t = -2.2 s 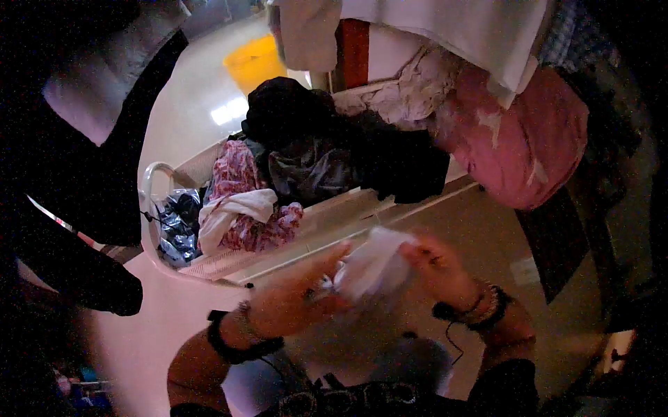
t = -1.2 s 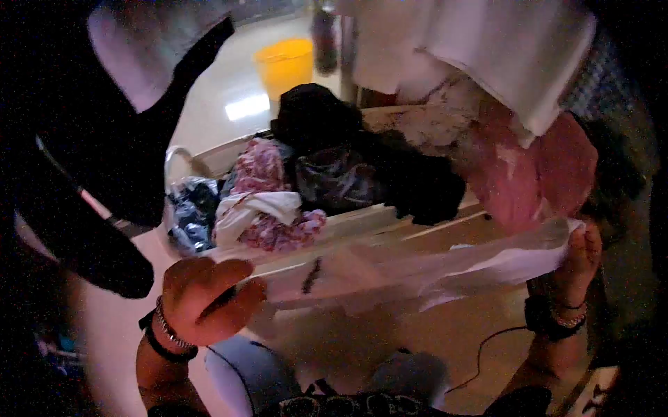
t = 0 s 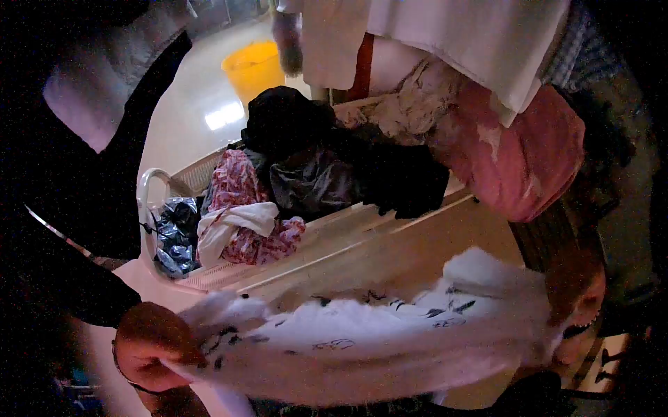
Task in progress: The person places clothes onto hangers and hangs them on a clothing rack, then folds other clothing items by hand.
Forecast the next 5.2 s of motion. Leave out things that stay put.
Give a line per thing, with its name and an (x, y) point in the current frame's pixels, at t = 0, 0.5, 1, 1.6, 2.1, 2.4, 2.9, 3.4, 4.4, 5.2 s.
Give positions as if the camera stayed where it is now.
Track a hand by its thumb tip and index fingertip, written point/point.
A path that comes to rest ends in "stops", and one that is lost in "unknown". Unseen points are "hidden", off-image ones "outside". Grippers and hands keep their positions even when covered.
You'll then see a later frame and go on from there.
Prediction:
white top with black leaf print: (371, 339) (353, 252) (369, 281) (385, 230) (369, 255) (369, 250) (378, 248) (414, 265) (402, 258) (396, 330)
left hand: (194, 356)/(186, 335) (298, 233)/(302, 209) (217, 237)/(245, 229) (372, 233)/(383, 206) (381, 214)/(391, 200) (379, 203)/(392, 184) (324, 210)/(320, 178) (375, 291)/(373, 268) (264, 280)/(259, 259) (213, 247)/(215, 236)
right hand: (555, 304)/(550, 285) (442, 202)/(415, 204) (527, 225)/(495, 208) (415, 200)/(398, 197) (396, 209)/(390, 179) (391, 219)/(387, 176) (424, 163)/(426, 138) (444, 219)/(453, 177) (612, 171)/(591, 153) (547, 312)/(532, 286)

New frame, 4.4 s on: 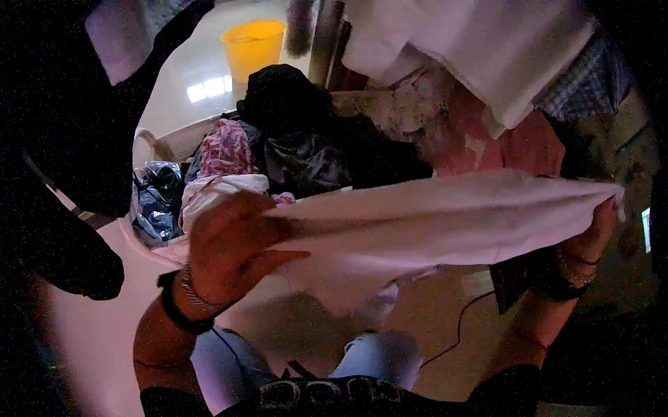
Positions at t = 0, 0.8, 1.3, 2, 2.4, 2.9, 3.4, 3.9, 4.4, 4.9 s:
white top with black leaf print: (417, 229) (423, 284) (361, 288) (382, 273) (375, 276) (380, 220) (393, 224) (386, 295) (393, 308) (368, 239)
left hand: (286, 241)/(287, 219) (250, 198)/(250, 188) (298, 174)/(302, 172) (326, 272)/(330, 266) (306, 253)/(311, 248) (312, 207)/(296, 179) (344, 195)/(352, 177) (375, 378)/(389, 330) (360, 352)/(374, 326) (303, 255)/(311, 242)
right hand: (584, 188)/(569, 172) (529, 284)/(516, 264) (341, 292)/(332, 266) (377, 299)/(365, 275) (406, 289)/(389, 276) (457, 214)/(450, 202) (489, 204)/(485, 194) (464, 252)/(459, 251) (455, 265)/(449, 266) (443, 248)/(436, 237)

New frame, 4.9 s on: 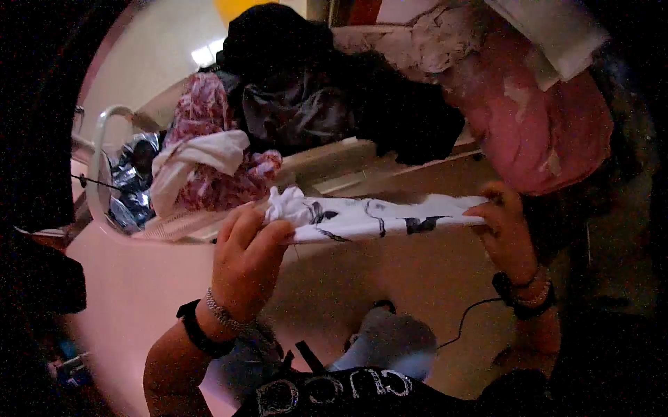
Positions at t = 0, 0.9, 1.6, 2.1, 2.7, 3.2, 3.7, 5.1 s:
white top with black leaf print: (376, 217) (431, 199) (404, 259) (432, 264) (426, 245) (422, 247) (394, 252) (427, 193)
left hand: (282, 243)/(287, 227) (296, 193)/(289, 178) (339, 242)/(346, 240) (369, 252)/(347, 229) (361, 255)/(372, 257) (339, 235)/(347, 223) (326, 242)/(333, 216) (327, 191)/(328, 193)
right hand: (479, 230)/(472, 215) (504, 191)/(501, 175) (445, 255)/(436, 246) (466, 254)/(461, 244) (464, 251)/(463, 239) (477, 245)/(472, 233) (451, 242)/(447, 234) (475, 182)/(469, 161)

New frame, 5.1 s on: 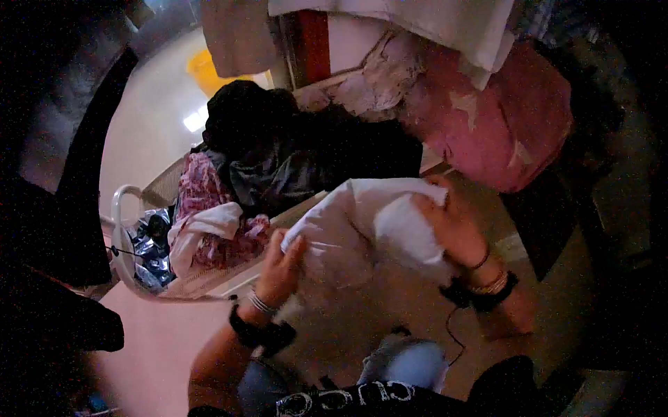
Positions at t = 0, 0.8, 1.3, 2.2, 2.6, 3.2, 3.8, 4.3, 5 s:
white top with black leaf print: (365, 227) (358, 275) (357, 223) (359, 151) (323, 118) (303, 127) stops
pink floral garment with white lining: (211, 217) (211, 217) (211, 217) (211, 217) (211, 217) (211, 217) (236, 213) (247, 225) (236, 236)
left hand: (299, 240)/(302, 242) (327, 294)/(333, 270) (321, 219)/(316, 195) (276, 282)/(275, 265) (276, 281)/(276, 262) (243, 280)/(233, 262) (208, 271)/(217, 261) (229, 266)/(228, 257) (230, 286)/(227, 273)
right hand: (409, 207)/(408, 188) (384, 304)/(367, 268) (393, 246)/(384, 227) (377, 143)/(396, 127) (344, 81)/(352, 62) (226, 186)/(218, 172) (274, 273)/(266, 257) (316, 314)/(304, 307) (308, 300)/(298, 294)

